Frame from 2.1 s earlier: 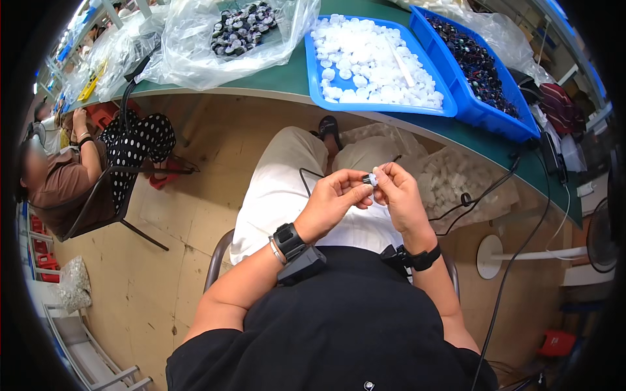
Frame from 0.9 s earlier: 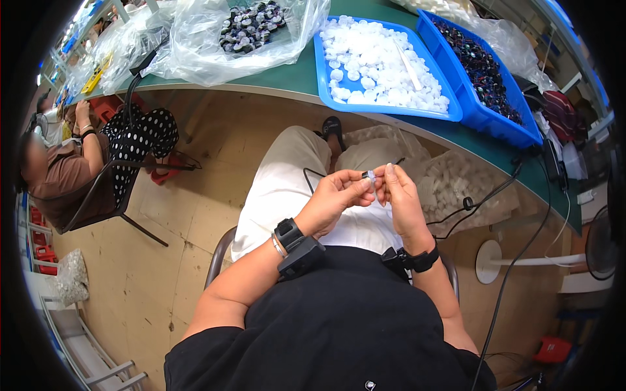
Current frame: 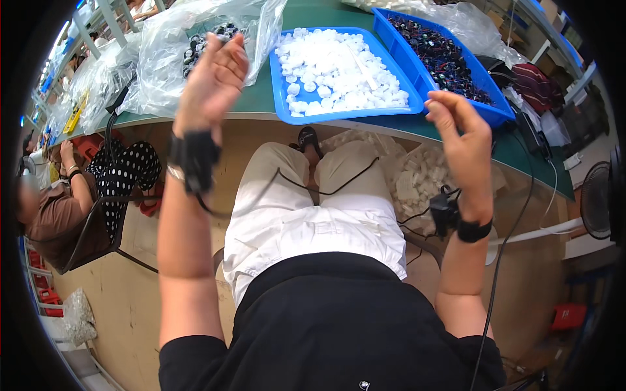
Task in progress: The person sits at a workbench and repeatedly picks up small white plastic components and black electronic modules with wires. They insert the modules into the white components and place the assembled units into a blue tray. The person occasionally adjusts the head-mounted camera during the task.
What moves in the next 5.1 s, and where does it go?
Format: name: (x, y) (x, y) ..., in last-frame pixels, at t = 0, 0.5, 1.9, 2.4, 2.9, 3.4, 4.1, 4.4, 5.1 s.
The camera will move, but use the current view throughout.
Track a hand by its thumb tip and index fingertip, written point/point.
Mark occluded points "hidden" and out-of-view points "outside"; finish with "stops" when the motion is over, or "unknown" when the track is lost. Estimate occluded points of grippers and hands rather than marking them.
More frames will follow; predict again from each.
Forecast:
metal tweezers: (360, 65) (360, 65) (331, 16) (318, 39) (322, 24) stops
bunch of black wired modules: hidden hidden hidden hidden (433, 41) (429, 51) (444, 61) (454, 30) (347, 50)
left hand: (207, 40)/(238, 37) (343, 69)/(340, 67) (325, 56)/(320, 44) (335, 84)/(337, 63) (331, 86)/(335, 62) stops
right hand: (433, 105)/(433, 95) (367, 80)/(374, 72) (359, 31)/(354, 28) (338, 51)/(335, 49) (440, 68)/(442, 37) (423, 68)/(422, 40) (445, 68)/(439, 58) (458, 39)/(448, 31) (358, 66)/(340, 34)

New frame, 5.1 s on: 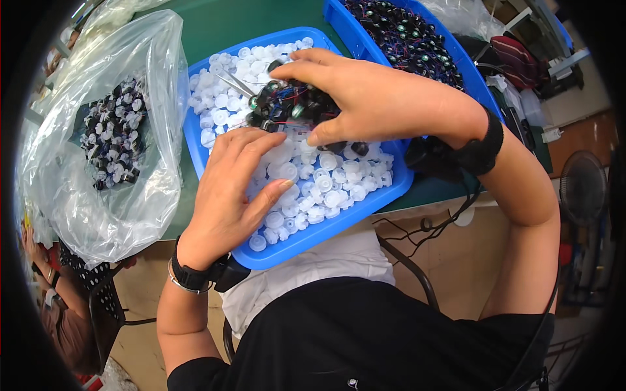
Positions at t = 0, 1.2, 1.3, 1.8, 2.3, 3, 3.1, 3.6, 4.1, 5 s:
bunch of black wired modules: (298, 106) (316, 115) stops
bunch of black wired modules: hidden (412, 78) (407, 76) (434, 24) (278, 77) (285, 83) stops
left hand: (283, 184)/(282, 138) (284, 185)/(281, 138) (283, 184)/(280, 137) (281, 185)/(282, 140) (284, 182)/(282, 143) (277, 179)/(281, 143) (274, 179)/(278, 144) (228, 167)/(247, 134) (236, 142)/(233, 129) (247, 226)/(248, 197)
right hand: (318, 126)/(280, 70) (404, 94)/(396, 50) (403, 94)/(393, 59) (443, 40)/(431, 18) (294, 79)/(279, 57) (335, 70)/(336, 51) (323, 92)/(332, 71) (419, 307)/(419, 263) outside outside

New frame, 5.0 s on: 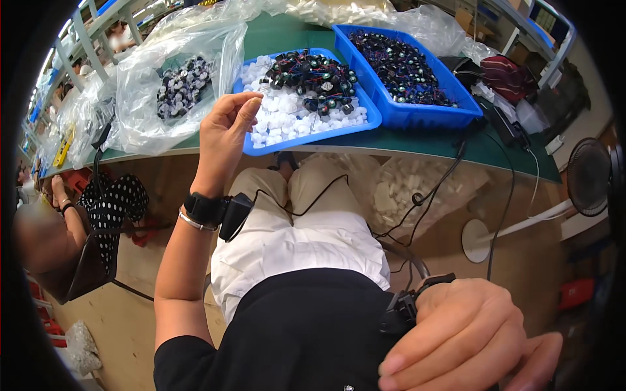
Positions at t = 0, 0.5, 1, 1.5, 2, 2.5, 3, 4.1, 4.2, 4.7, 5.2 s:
small white plastic cap: (252, 102) (297, 179) (302, 197) (310, 198) (304, 200) (301, 204) stops
black wired module: hidden hidden (322, 103) (319, 95) (322, 190) hidden hidden hidden hidden hidden (325, 214)
left hand: (255, 103)/(261, 97) (290, 180)/(301, 164) (299, 195)/(306, 187) (306, 196)/(313, 189) (298, 197)/(309, 188) (290, 197)/(307, 194) (285, 196)/(303, 200) (285, 196)/(305, 200) (289, 197)/(307, 201) stops
right hand: outside/(527, 390) (354, 140)/(353, 125) (325, 101)/(329, 98) (321, 79)/(322, 69) (309, 175)/(309, 174) (316, 204)/(318, 202) (313, 209)/(316, 207) stops

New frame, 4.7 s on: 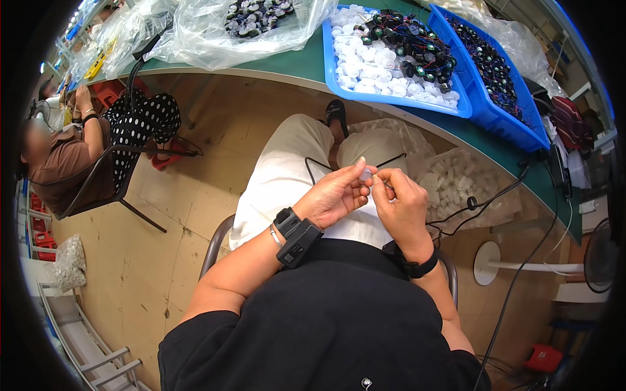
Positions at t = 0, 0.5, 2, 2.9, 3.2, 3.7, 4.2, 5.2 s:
small white plastic cap: (366, 174) (364, 171) (366, 175) (369, 175) (367, 173) (365, 177) (388, 174) (383, 173)
black wired module: hidden (388, 187) (384, 184) (385, 188) (385, 182) (357, 178) (379, 176) (376, 173)
left hand: (359, 158)/(373, 171) (358, 159)/(371, 167) (357, 162)/(368, 174) (361, 165)/(371, 175) (366, 171)/(372, 173) (371, 182)/(371, 173) (380, 186)/(380, 172) (377, 177)/(379, 172)
right hand: (377, 180)/(382, 182) (377, 180)/(380, 179) (372, 182)/(375, 181) (376, 181)/(381, 182) (376, 180)/(377, 178) (373, 179)/(373, 175) (392, 170)/(391, 174) (390, 169)/(390, 170)

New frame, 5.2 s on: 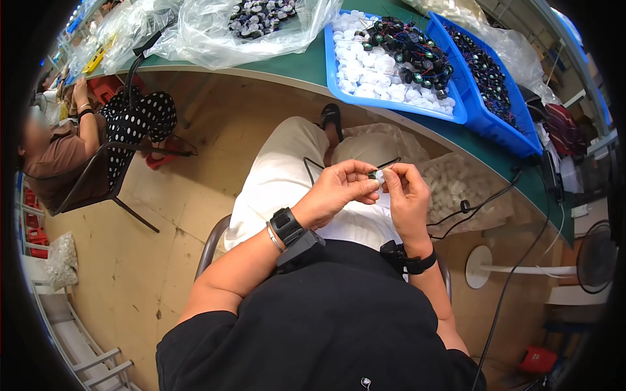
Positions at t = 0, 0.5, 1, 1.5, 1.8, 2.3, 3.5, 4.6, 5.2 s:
black wired module: hidden hidden hidden hidden hidden hidden (411, 76) (418, 96) (405, 144)
left hand: (374, 179)/(375, 174) (374, 180)/(375, 175) (372, 178)/(374, 171) (372, 183)/(373, 174) (371, 181)/(373, 174) (363, 164)/(375, 176) (374, 82)/(371, 68) (386, 69)/(382, 60) (351, 101)/(366, 102)
right hand: (386, 172)/(386, 173) (386, 166)/(384, 169) (386, 165)/(379, 171) (382, 168)/(379, 174) (381, 166)/(380, 174) (370, 172)/(367, 161) (406, 77)/(413, 75) (417, 85)/(416, 94) (406, 139)/(400, 134)

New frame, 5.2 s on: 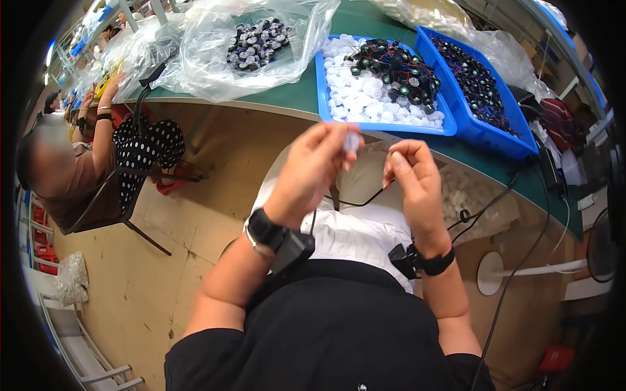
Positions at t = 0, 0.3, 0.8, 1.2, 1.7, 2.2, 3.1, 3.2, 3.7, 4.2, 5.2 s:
small white plastic cap: (351, 143) (360, 187) (356, 187) (356, 189) (357, 191) (356, 192) stops
black wired module: (395, 162) (382, 196) (382, 203) (383, 206) (381, 207) (380, 207) stops
left hand: (341, 127)/(356, 127) (349, 179)/(362, 177) (347, 182)/(358, 180) (344, 181)/(361, 186) (346, 181)/(360, 190) (346, 182)/(358, 191) (353, 187)/(357, 199) (352, 187)/(357, 198) (352, 186)/(357, 197) (352, 187)/(356, 198) (351, 186)/(360, 193)
right hand: (395, 157)/(390, 153) (372, 192)/(377, 190) (373, 197)/(376, 196) (373, 199)/(377, 200) (372, 201)/(377, 203) (371, 202)/(375, 202) (370, 200)/(374, 201) (369, 200)/(374, 201) (369, 201)/(374, 201) (369, 199)/(374, 198) (368, 200)/(370, 199)

